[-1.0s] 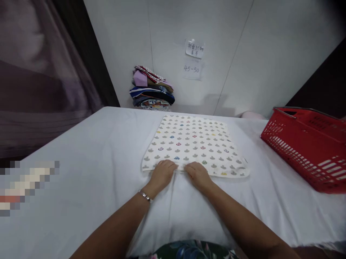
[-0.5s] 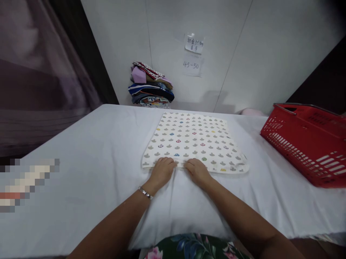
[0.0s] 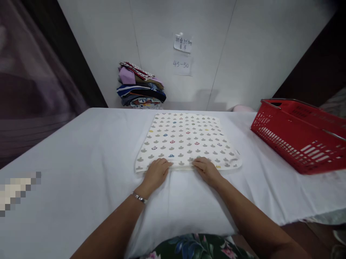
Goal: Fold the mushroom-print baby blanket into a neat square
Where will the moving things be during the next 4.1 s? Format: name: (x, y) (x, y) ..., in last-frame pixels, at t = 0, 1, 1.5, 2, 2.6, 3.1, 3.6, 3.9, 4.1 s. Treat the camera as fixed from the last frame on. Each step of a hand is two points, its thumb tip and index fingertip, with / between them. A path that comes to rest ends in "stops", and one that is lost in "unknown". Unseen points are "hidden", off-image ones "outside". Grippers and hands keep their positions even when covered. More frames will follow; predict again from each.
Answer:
right hand: (195, 166)/(190, 165) (198, 168)/(193, 167) (199, 165)/(194, 164) (200, 165)/(195, 166) (198, 169)/(195, 170) (201, 168)/(197, 170) stops

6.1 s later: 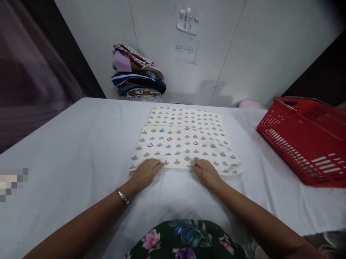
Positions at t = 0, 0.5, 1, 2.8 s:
left hand: (156, 168)/(165, 164) (157, 169)/(164, 166) (140, 172)/(149, 166) unknown

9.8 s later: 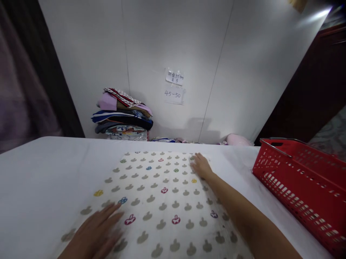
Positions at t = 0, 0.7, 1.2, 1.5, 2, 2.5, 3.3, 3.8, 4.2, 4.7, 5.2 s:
mushroom-print baby blanket: (163, 201) (166, 202) (163, 202) (159, 210) (156, 214) (156, 214) (160, 218) (162, 220) (161, 218) (160, 218) (161, 220)
left hand: (116, 230)/(119, 213) (140, 164)/(134, 157) (124, 195)/(124, 181) (122, 246)/(124, 218) outside (236, 255)/outside outside outside (230, 239)/(229, 238) (241, 256)/(240, 247) outside
right hand: (193, 163)/(193, 156) (187, 162)/(189, 156) (210, 190)/(209, 180) (242, 232)/(234, 215) (256, 258)/(252, 256) (259, 254)/outside outside outside (256, 249)/outside (256, 255)/outside (262, 258)/outside

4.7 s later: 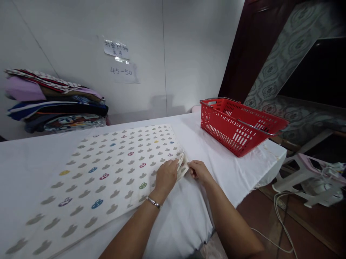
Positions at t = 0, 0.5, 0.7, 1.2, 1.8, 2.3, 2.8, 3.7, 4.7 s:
left hand: (177, 165)/(180, 163) (181, 169)/(184, 169) (186, 171)/(186, 169) (177, 165)/(180, 162) (184, 168)/(185, 168) (185, 170)/(188, 171) (171, 182)/(178, 172) (163, 164)/(163, 158) (171, 148)/(172, 145)
right hand: (188, 163)/(191, 169) (187, 161)/(190, 166) (187, 161)/(191, 167) (185, 167)/(188, 166) (190, 162)/(191, 160) (187, 161)/(189, 159) (189, 165)/(190, 160) (192, 169)/(190, 162) (191, 170)/(187, 162)

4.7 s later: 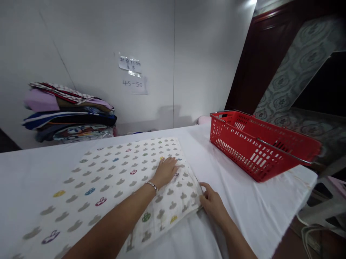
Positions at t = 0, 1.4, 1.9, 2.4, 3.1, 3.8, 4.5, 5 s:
mushroom-print baby blanket: (124, 185) (127, 176) (132, 178) (133, 180) (127, 189) (123, 196) (120, 194) (121, 193)
left hand: (179, 167)/(180, 162) (176, 147)/(173, 143) (152, 146)/(148, 141) (136, 169)/(135, 160) (55, 218)/(55, 206) (144, 249)/(161, 231) (175, 218)/(175, 211) (181, 212)/(189, 207)

